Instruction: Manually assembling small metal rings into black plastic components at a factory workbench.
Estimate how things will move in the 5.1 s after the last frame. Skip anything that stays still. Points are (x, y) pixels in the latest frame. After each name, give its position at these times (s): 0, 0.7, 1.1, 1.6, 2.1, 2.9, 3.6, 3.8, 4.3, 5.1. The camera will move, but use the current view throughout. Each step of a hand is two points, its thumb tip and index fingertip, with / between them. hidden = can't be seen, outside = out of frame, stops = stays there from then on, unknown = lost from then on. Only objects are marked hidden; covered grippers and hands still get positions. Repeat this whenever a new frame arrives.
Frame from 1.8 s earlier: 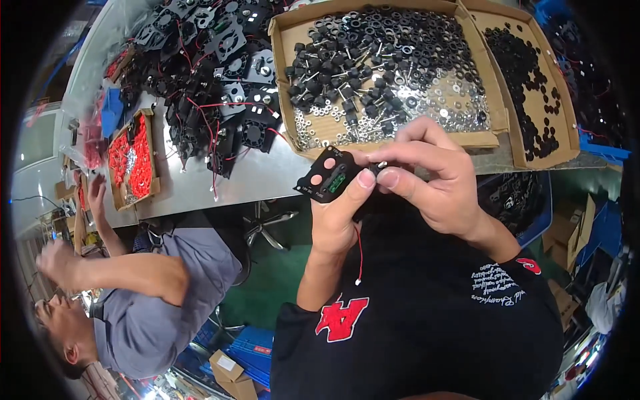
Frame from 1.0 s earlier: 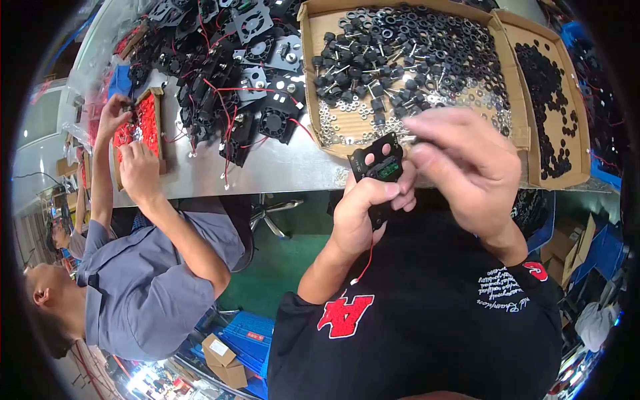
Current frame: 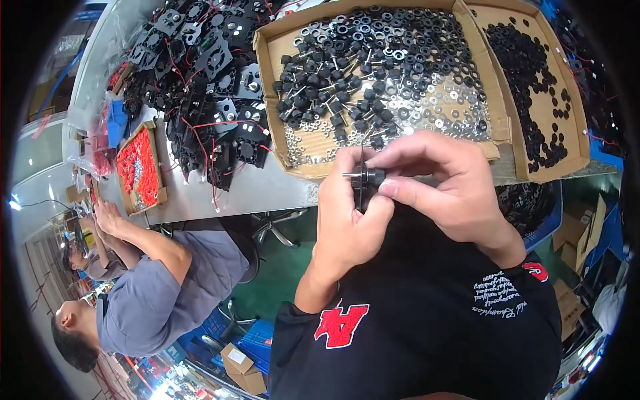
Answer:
black fan bracket with red wire: (362, 182) (347, 203) (363, 209) (387, 173) (390, 176) (371, 189) (369, 178) stops
black knob with threaded metal post: (368, 177) (349, 213) (363, 219) (391, 187) (395, 184) (374, 200) (372, 184) (375, 180) (369, 186) (373, 190)
black plastic ring: hidden hidden hidden (384, 190) (394, 185) (374, 200) (372, 185) (375, 181) (369, 187) (373, 191)
silver flat washer: hidden hidden hidden hidden hidden hidden (407, 164) (409, 169) (384, 190) (387, 190)
left hand: (384, 189)/(375, 157) (363, 190)/(336, 172) (371, 196)/(347, 177) (366, 169)/(358, 171) (377, 170)/(365, 161) (356, 170)/(349, 157) (366, 185)/(347, 163) (365, 196)/(349, 170) (355, 183)/(340, 178) (359, 184)/(344, 168)
right hand: (391, 191)/(378, 160) (425, 117)/(427, 98) (434, 82)/(444, 76) (393, 198)/(383, 175) (402, 210)/(400, 153) (454, 122)/(456, 112) (420, 162)/(409, 145) (417, 165)/(408, 156) (392, 199)/(390, 181) (403, 193)/(393, 177)

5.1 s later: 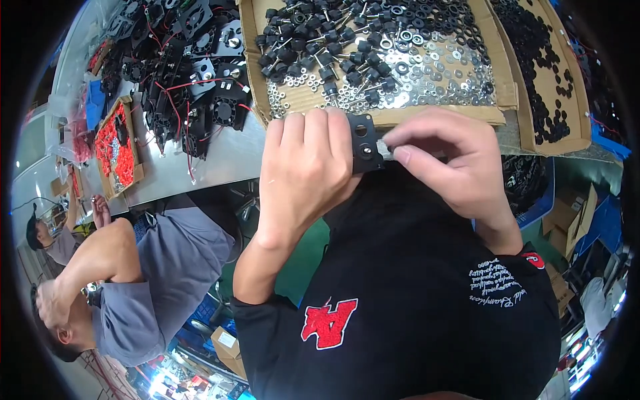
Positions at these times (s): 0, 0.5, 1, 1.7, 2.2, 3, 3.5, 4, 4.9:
black fan bracket with red wire: (361, 143) (372, 138) (364, 149) (339, 162) (335, 146) (352, 120) (395, 102) stops
black knob with threaded metal post: (366, 152) (369, 154) (372, 156) (347, 167) (342, 148) (360, 125) hidden hidden (396, 106)
black plastic ring: (366, 153) (369, 155) (372, 157) hidden hidden hidden hidden hidden (396, 108)
silver flat washer: (384, 150) (375, 152) (372, 156) (347, 167) (342, 148) (360, 125) hidden hidden (396, 106)
small silver nut: hidden hidden hidden hidden hidden (356, 53) (398, 112) (395, 109) (396, 105)
left hand: (350, 146)/(333, 127) (349, 139)/(340, 127) (350, 146)/(335, 128) (345, 169)/(309, 151) (345, 154)/(306, 130) (350, 140)/(324, 108) (367, 101)/(360, 96) stops
right hand: (402, 154)/(391, 135) (391, 155)/(384, 144) (396, 131)/(398, 118) (348, 78)/(352, 69) (348, 84)/(353, 79) (387, 61)/(368, 44) (415, 120)/(406, 105) (406, 116)/(404, 100) (411, 138)/(419, 80)

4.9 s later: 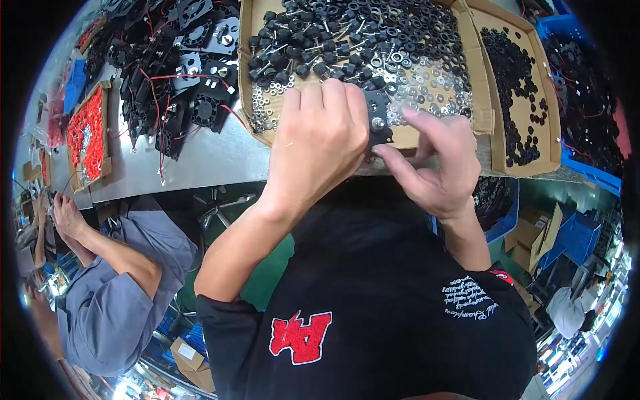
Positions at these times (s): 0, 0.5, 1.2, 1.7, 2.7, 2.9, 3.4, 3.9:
black fan bracket with red wire: (376, 118) (367, 115) (366, 110) (364, 118) (353, 118) (349, 117) (349, 118) (350, 106)
black knob with threaded metal post: (378, 123) hidden hidden (368, 125) (357, 124) (353, 124) (352, 122) hidden
black plastic ring: (378, 125) hidden hidden (368, 126) (357, 125) (353, 125) (352, 123) hidden
silver flat washer: (378, 123) hidden hidden (368, 125) (357, 123) (353, 123) (353, 121) hidden
small silver nut: (378, 122) (370, 123) (369, 123) (369, 124) (357, 122) (352, 122) (352, 120) hidden
left hand: (347, 113)/(341, 110) (342, 127)/(336, 112) (347, 135)/(340, 106) (351, 136)/(336, 116) (347, 140)/(329, 111) stops
right hand: (389, 155)/(407, 100) (380, 145)/(396, 90) (382, 134)/(383, 117) (378, 135)/(386, 102) (376, 141)/(386, 84) (376, 144)/(377, 93) (378, 134)/(375, 84) (380, 125)/(377, 104)

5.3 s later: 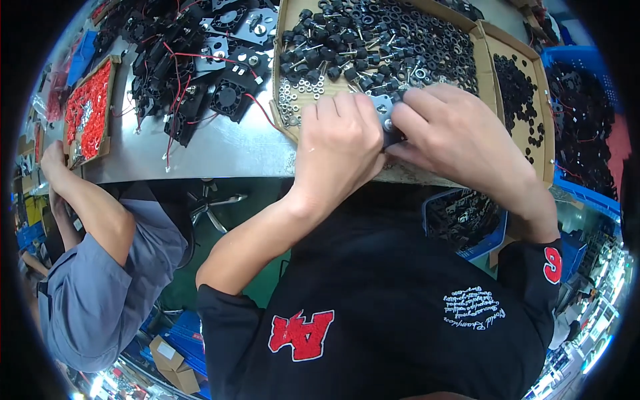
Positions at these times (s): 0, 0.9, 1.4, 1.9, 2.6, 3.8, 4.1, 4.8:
black fan bracket with red wire: (385, 118) (366, 164) (362, 165) hidden hidden hidden hidden hidden
small silver nut: (388, 125) (356, 144) hidden hidden hidden hidden hidden hidden
black fan bracket with red wire: hidden hidden hidden hidden (607, 122) (368, 155) (335, 172) (310, 172)
left hand: (366, 136)/(357, 122) (408, 168)/(380, 131) (402, 158)/(369, 133) (162, 44)/(120, 51) (371, 188)/(371, 182) (412, 186)/(361, 107) (370, 184)/(331, 127) (350, 173)/(346, 146)
right hand: (404, 145)/(411, 124) (409, 176)/(401, 133) (460, 184)/(460, 169) (554, 133)/(558, 128) (605, 125)/(601, 124) (527, 127)/(529, 124) (480, 114)/(483, 105) (392, 65)/(404, 59)

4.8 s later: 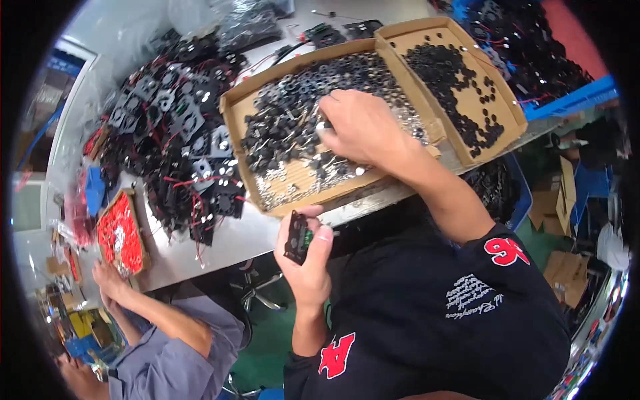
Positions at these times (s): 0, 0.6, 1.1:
black fan bracket with red wire: (298, 238) (344, 207) (346, 201)
black knob with threaded metal post: hidden (379, 168) (383, 184)
left hand: (326, 227)/(317, 208) (373, 183)/(354, 169) (374, 185)/(366, 181)
right hand: (328, 125)/(335, 113) (390, 179)/(380, 157) (388, 199)/(394, 175)

